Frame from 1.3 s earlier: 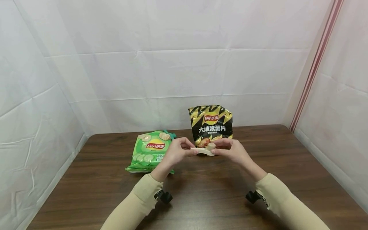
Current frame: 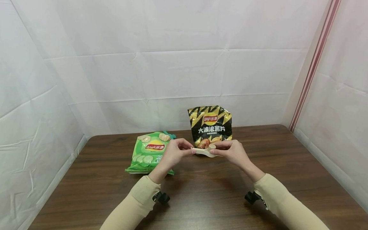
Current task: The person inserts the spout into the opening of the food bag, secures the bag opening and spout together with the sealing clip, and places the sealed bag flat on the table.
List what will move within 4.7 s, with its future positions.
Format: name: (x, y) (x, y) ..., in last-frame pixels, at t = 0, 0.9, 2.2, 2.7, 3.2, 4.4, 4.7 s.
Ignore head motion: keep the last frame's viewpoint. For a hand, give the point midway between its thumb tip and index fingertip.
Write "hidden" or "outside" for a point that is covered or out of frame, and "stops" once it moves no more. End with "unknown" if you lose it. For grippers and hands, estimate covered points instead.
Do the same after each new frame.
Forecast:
cream plastic sealing clip: (204, 152) (203, 152) (204, 151) (205, 154) (207, 156) (214, 165) (214, 166)
left hand: (191, 147) (189, 148) (190, 147) (191, 150) (192, 153) (194, 160) (195, 161)

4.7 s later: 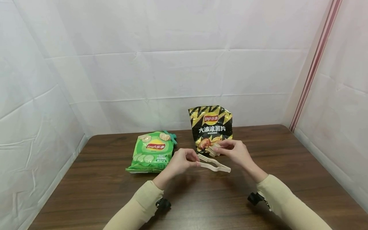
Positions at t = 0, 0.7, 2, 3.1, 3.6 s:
cream plastic sealing clip: (214, 165) (215, 170) (215, 173) stops
cream plastic spout with cap: (214, 149) (215, 152) (216, 151) (220, 148) (221, 147)
left hand: (196, 161) (197, 168) (195, 171) (191, 144) (186, 123)
right hand: (210, 145) (211, 148) (212, 146) (215, 143) (217, 142)

